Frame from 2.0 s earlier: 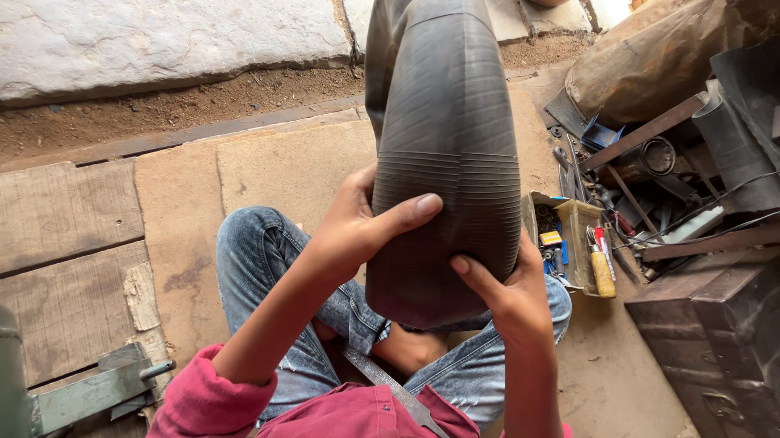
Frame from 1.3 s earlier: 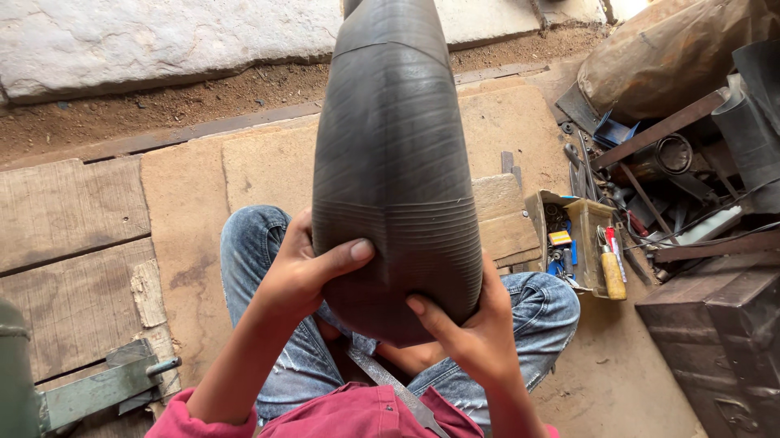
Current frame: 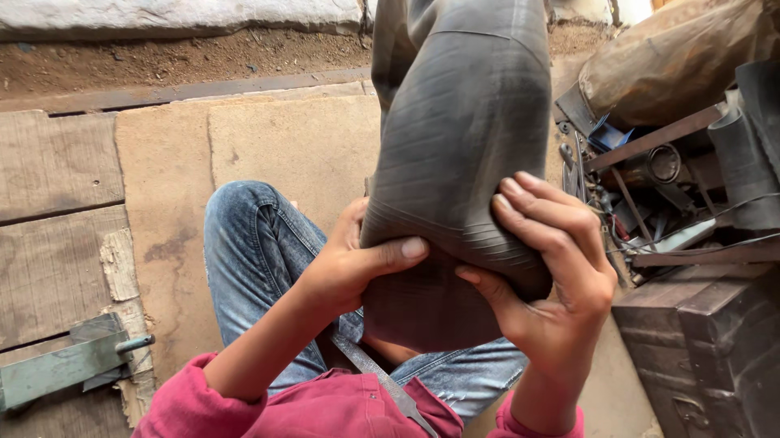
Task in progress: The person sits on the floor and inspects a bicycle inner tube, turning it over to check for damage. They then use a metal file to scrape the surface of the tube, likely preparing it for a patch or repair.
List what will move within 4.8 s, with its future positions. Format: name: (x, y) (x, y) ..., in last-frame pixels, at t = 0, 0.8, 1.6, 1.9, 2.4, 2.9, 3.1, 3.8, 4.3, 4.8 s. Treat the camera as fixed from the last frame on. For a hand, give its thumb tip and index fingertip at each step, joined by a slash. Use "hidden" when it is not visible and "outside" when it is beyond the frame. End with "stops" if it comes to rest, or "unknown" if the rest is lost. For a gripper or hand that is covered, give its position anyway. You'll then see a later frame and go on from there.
black rubber inner tube: (461, 170) (453, 164) (461, 161) (446, 172) (541, 143) (463, 115) (436, 122) (324, 208) (323, 217) (335, 226)
left hand: (419, 251)/(437, 213) (417, 248)/(439, 217) (441, 251)/(443, 191) (393, 149)/(452, 141) (511, 142)/(532, 74) (408, 113)/(439, 23) (381, 161)/(402, 73) (322, 264)/(359, 227) (324, 272)/(351, 234) (341, 287)/(370, 249)
right hand: (447, 267)/(500, 202) (449, 250)/(478, 221) (502, 251)/(495, 221) (478, 294)/(480, 255) (520, 249)/(532, 231) (519, 207)/(524, 198) (505, 243)/(513, 225) (385, 264)/(377, 156) (370, 261)/(362, 183) (393, 282)/(386, 215)

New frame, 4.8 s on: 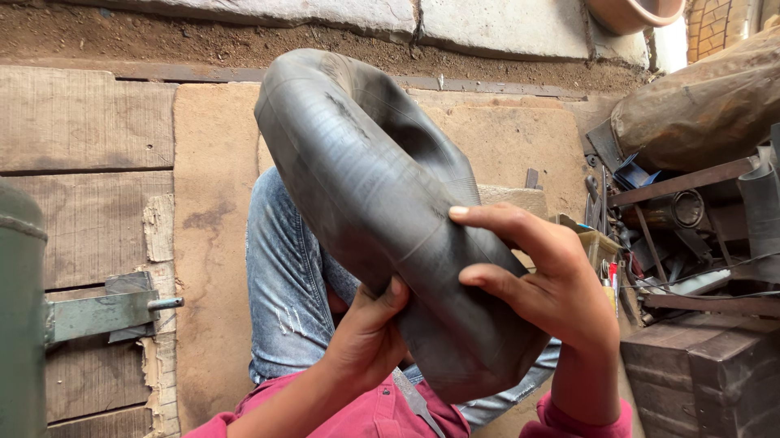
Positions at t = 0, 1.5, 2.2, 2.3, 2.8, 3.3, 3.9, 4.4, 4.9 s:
black rubber inner tube: (400, 219) (535, 99) (473, 267) (471, 267) (470, 272) (482, 268) (467, 236) (463, 244) (465, 244)
left hand: (395, 279)/(419, 247) (451, 20)/outside (437, 270)/(441, 257) (435, 276)/(437, 269) (428, 286)/(420, 282) (459, 255)/(459, 239) (463, 234)/(457, 213) (463, 217)/(457, 209) (463, 233)/(445, 216)
right hand: (460, 281)/(462, 216) (668, 164)/(682, 140) (597, 266)/(575, 245) (592, 271)/(573, 252) (581, 272)/(566, 251) (568, 269)/(555, 248) (506, 227)/(521, 232) (498, 216)/(511, 221) (594, 353)/(590, 355)

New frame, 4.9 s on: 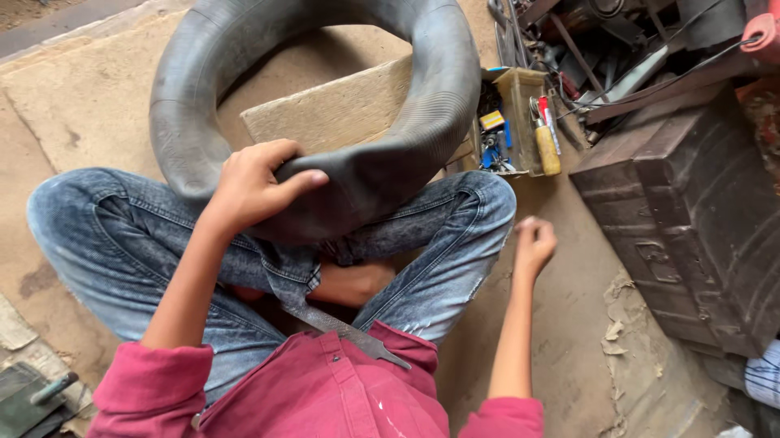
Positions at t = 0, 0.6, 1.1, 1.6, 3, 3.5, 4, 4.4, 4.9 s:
black rubber inner tube: (335, 189) (335, 184) (333, 184) (333, 185) (330, 145) (330, 150) (344, 154) (351, 161) (358, 159)
flat metal file: (346, 332) (346, 332) (322, 323) (374, 336) (369, 98) (475, 22) outside (448, 5) (450, 7)
left hand: (323, 179)/(299, 163) (333, 179)/(305, 169) (325, 176)/(310, 164) (315, 168)/(308, 171) (299, 100)/(285, 108) (290, 132)/(315, 93) (297, 128)/(320, 86) (307, 125)/(317, 84) (325, 101)/(296, 65)
right hand: (529, 220)/(527, 223) (484, 267)/(486, 268) (330, 331)/(347, 322) (422, 382)/(414, 334) (384, 148)/(376, 165) (440, 62)/(461, 75) (435, 32)/(451, 40) (437, 39)/(457, 40) (440, 46)/(464, 38)

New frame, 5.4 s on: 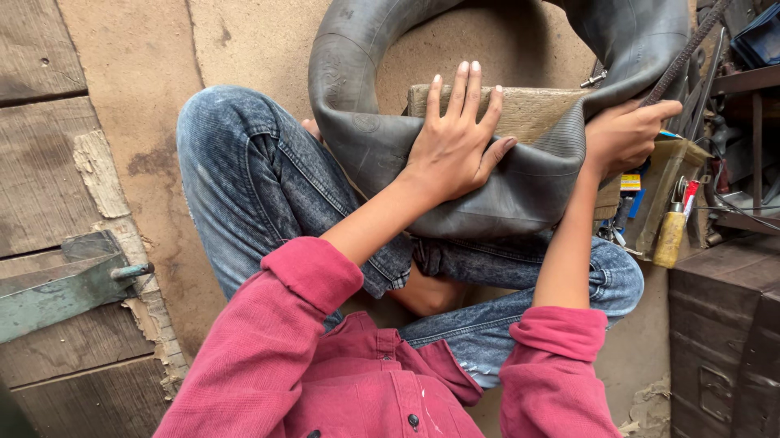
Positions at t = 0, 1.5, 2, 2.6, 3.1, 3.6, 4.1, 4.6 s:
black rubber inner tube: (494, 189) (506, 227) (509, 229) (516, 232) stops
flat metal file: (685, 55) (678, 4) (670, 5) (667, 11) (667, 8) (663, 8) (656, 10) (680, 5)
left hand: (513, 140)/(496, 86) (591, 81)/(593, 78) (606, 42)/(592, 75) (618, 20)/(592, 56) (623, 18)/(601, 67) (621, 22)/(598, 68) (620, 32)/(598, 72) (595, 97)/(592, 94)
right hand: (639, 100)/(671, 106) (640, 121)/(658, 126) (641, 120)/(659, 126) (643, 119)/(660, 125) (643, 119)/(661, 125) (642, 119)/(658, 125) stops

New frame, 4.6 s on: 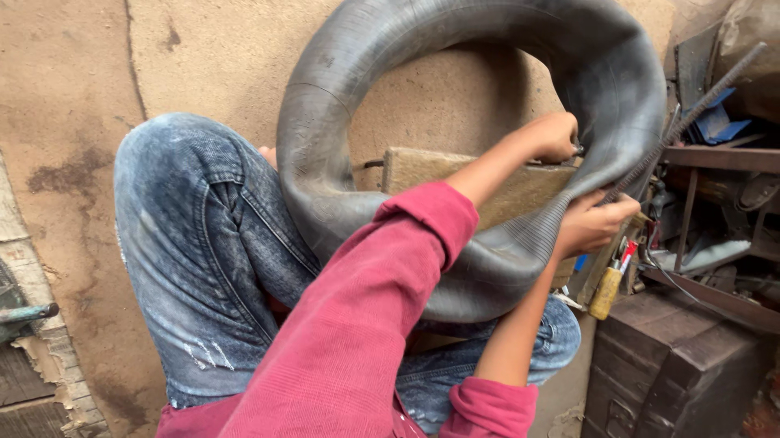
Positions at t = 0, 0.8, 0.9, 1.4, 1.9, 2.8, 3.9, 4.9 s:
black rubber inner tube: (478, 270) (421, 209) (424, 210) (419, 303) (414, 311) (438, 323) (460, 322) (452, 323)
flat metal file: (685, 122) (557, 423) (523, 417) (481, 396) (448, 402) stops
silver wrench: (568, 301) hidden hidden hidden hidden (713, 315) (587, 175) (581, 275)
left hand: (569, 151)/(565, 146) (570, 92)/(565, 86) (574, 92)/(554, 93) (568, 216)/(555, 200) (567, 247)/(531, 225) (579, 281)/(542, 225) (535, 231)/(535, 230) (530, 230)/(536, 228)
right hand: (607, 186)/(619, 194) (516, 424)/(497, 425) (488, 421)/(473, 426) (465, 388)/(462, 393) (535, 312)/(535, 307) (724, 320)/(737, 326) (580, 173)/(587, 190) (580, 277)/(587, 287)

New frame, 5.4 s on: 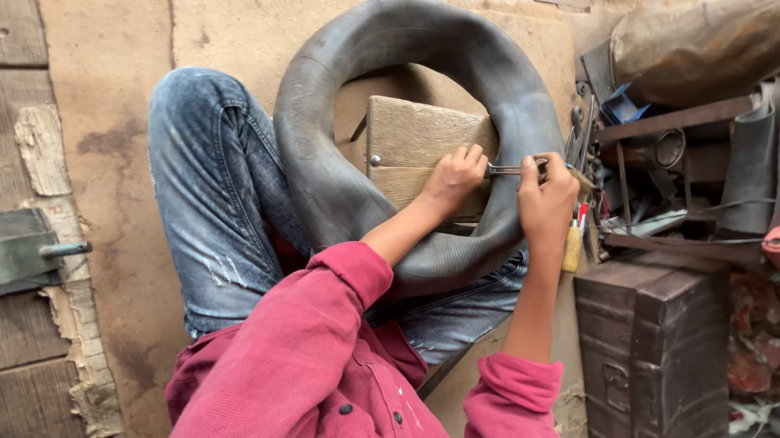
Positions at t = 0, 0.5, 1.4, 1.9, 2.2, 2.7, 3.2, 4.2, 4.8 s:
black rubber inner tube: (429, 262) (434, 263) (434, 259) (430, 259) (427, 259) (423, 259) (423, 261) (423, 257) (405, 255)
silver wrench: (518, 169) (514, 142) (501, 133) (501, 135) (500, 134) (509, 143) (514, 142) (522, 162) (655, 235)
left hand: (473, 167)/(475, 166) (471, 169)/(475, 164) (473, 167)/(475, 163) (471, 168)/(473, 162) (471, 169)/(476, 162) (473, 167)/(478, 163) (474, 171)/(476, 165) (487, 160)/(476, 162) (480, 154)/(472, 152)
right hand: (530, 158)/(532, 163) (531, 112)/(532, 118) (507, 103)/(508, 114) (512, 106)/(510, 116) (511, 104)/(507, 109) (523, 105)/(521, 120) (533, 107)/(529, 121) (537, 152)/(534, 157) (646, 266)/(639, 268)

